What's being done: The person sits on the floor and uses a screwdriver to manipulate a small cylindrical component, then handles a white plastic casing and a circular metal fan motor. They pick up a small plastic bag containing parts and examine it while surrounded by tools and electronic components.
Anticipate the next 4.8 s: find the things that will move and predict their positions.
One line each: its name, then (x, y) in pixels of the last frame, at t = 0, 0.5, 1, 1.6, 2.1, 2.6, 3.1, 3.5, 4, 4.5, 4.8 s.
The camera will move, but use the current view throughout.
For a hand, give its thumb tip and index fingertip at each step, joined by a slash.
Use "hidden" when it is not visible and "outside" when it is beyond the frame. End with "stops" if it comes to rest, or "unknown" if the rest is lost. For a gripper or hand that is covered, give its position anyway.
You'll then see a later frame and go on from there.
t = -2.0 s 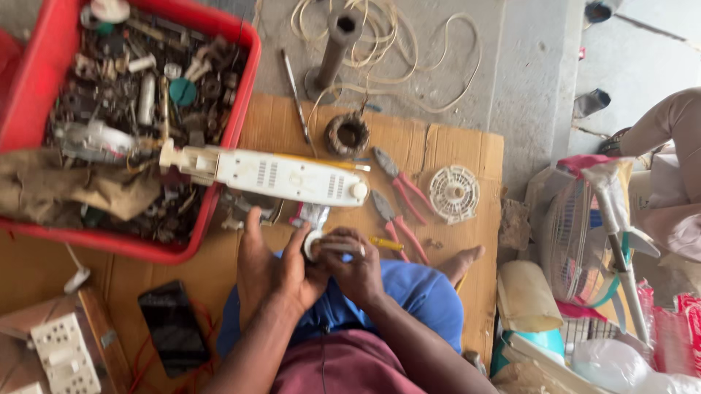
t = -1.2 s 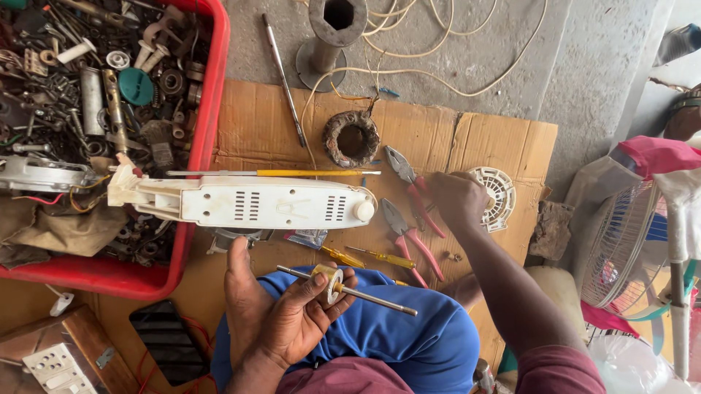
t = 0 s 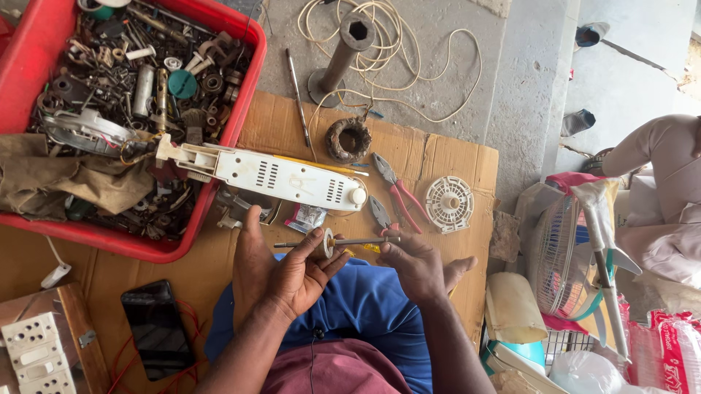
fan rotor with steel shaft: (323, 243) (323, 244) (324, 246) (325, 248) (327, 248) (322, 243) (321, 253) (324, 276) (337, 293) (338, 285) (331, 274)
left hand: (318, 235)/(326, 232) (318, 235)/(325, 233) (324, 237)/(332, 238) (328, 239)/(332, 239) (320, 235)/(331, 239) (314, 232)/(324, 229) (318, 240)/(323, 238) (340, 289)/(330, 252) (345, 313)/(345, 275) (347, 300)/(341, 263) (331, 264)/(327, 238)
right hand: (388, 247)/(383, 234) (385, 256)/(383, 243) (393, 260)/(393, 251) (369, 265)/(371, 252) (341, 258)/(341, 246) (435, 242)/(439, 232) (435, 245)/(434, 239) (449, 240)/(442, 224) (397, 267)/(392, 255) (380, 276)/(385, 248) (379, 282)/(374, 270)

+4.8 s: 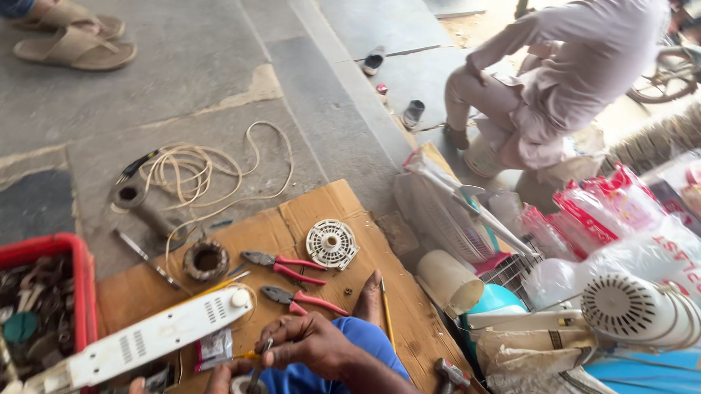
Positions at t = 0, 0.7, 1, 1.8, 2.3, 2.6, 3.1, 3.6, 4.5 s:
fan rotor with steel shaft: (249, 384) outside outside outside outside outside stops
left hand: (263, 372)/(246, 351) outside outside outside outside outside outside outside outside
right hand: (269, 361)/(263, 354) (356, 275)/(353, 268) (347, 291)/(355, 292) (348, 294)/(345, 291) (270, 338)/(274, 330) (247, 368)/(248, 358) (236, 378)/(235, 367) (244, 374)/(234, 367) (238, 389)/(230, 382)

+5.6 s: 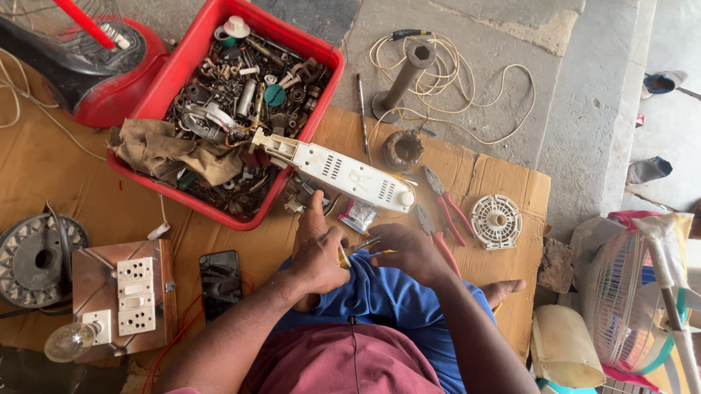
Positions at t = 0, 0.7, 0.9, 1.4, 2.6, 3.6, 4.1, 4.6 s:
fan rotor with steel shaft: (343, 256) (343, 257) (341, 256) (340, 256) (308, 237) (179, 217) stops
left hand: (344, 271)/(342, 243) (344, 276)/(342, 244) (344, 273)/(341, 245) (342, 263)/(343, 237) (334, 249)/(320, 230) (182, 200)/(178, 194) (167, 217)/(176, 224) (275, 151)/(275, 154)
right hand: (375, 261)/(371, 232) (384, 248)/(376, 239) (405, 239)/(395, 231) (466, 238)/(456, 242) (543, 268)/(540, 258) (532, 245)/(529, 243) (491, 242)/(489, 239) (508, 237)/(495, 238)

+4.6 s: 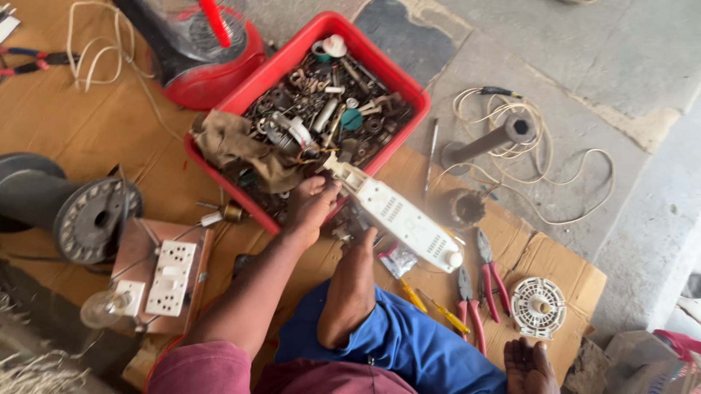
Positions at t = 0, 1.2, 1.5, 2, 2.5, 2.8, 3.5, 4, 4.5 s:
white fan stand with metal motor housing: (370, 195) (486, 266) (587, 287) (527, 327) (480, 272) (469, 278) (443, 301) (459, 296) (461, 301)
left hand: (339, 177)/(338, 179) (486, 293)/(478, 249) (405, 224)/(399, 203) (396, 225)/(432, 229) (360, 237)/(391, 242) (364, 232)/(393, 242) (338, 264)/(364, 264) (346, 247)/(361, 228) (346, 249)/(370, 239)
right hand: (549, 330)/(534, 325) (441, 273)/(474, 238) (550, 316)/(598, 277) (516, 353)/(538, 299) (489, 290)/(495, 247) (467, 294)/(489, 257) (456, 268)/(459, 250) (440, 322)/(447, 301) (433, 315)/(464, 298)

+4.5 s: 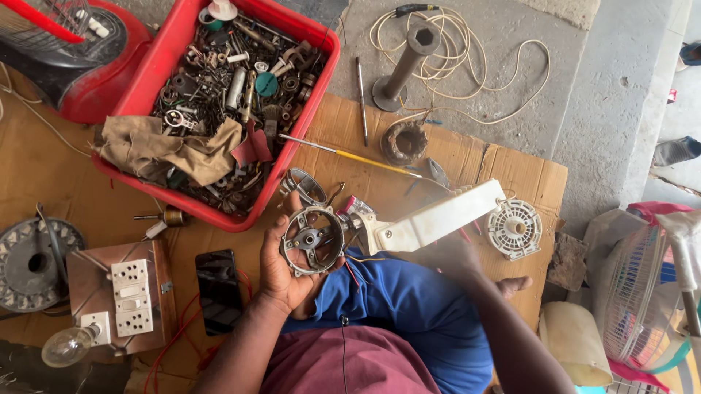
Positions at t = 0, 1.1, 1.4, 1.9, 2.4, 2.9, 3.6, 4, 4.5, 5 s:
small yellow screwdriver: hidden (359, 271) (355, 253) (355, 250) (354, 251) (352, 259) hidden hidden hidden hidden
left hand: (280, 218)/(309, 201) (295, 212)/(316, 199) (297, 212)/(322, 204) (303, 219)/(308, 197) (304, 216)/(328, 204) (317, 225)/(331, 209) (290, 218)/(297, 193) (290, 214)/(297, 190) (283, 206)/(297, 190) (281, 203)/(297, 188)
right hand: (405, 255)/(433, 231) (363, 282)/(363, 264) (366, 266)/(368, 249) (367, 262)/(369, 247) (368, 263)/(367, 248) (363, 257)/(355, 280) (342, 247)/(353, 262) (343, 243)/(347, 247) (347, 252)/(346, 261) (347, 251)/(352, 261)

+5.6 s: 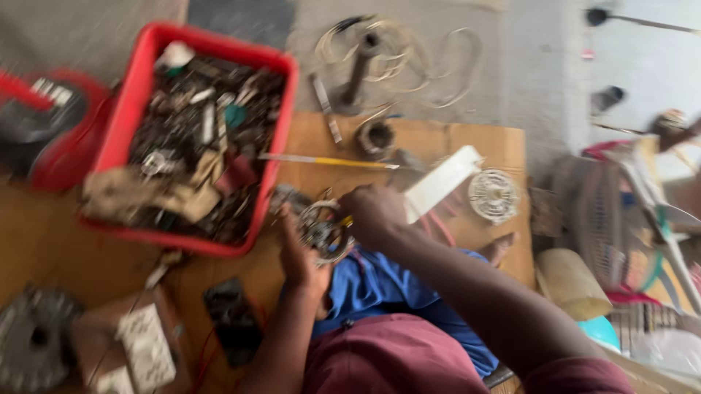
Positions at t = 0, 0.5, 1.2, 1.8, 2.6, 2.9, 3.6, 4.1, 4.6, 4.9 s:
white fan stand with metal motor housing: (414, 204) (407, 203) (402, 205) (398, 209) (406, 201) (396, 213) stops
left hand: (281, 213)/(300, 202) (280, 209)/(290, 210) (278, 209)/(284, 207) (277, 207)/(285, 201) (278, 212)/(286, 208) (279, 210)/(291, 202) (279, 207)/(299, 213) (278, 209)/(296, 208) (279, 208)/(290, 205) (277, 208)/(282, 208)
right hand: (344, 226)/(341, 213) (353, 226)/(359, 228) (334, 228)/(333, 229) (320, 234)/(330, 222) (365, 237)/(348, 233) (349, 237)/(344, 238) (328, 219)/(339, 220) (329, 218)/(341, 227) (328, 228)/(337, 226) (327, 225)/(340, 226)

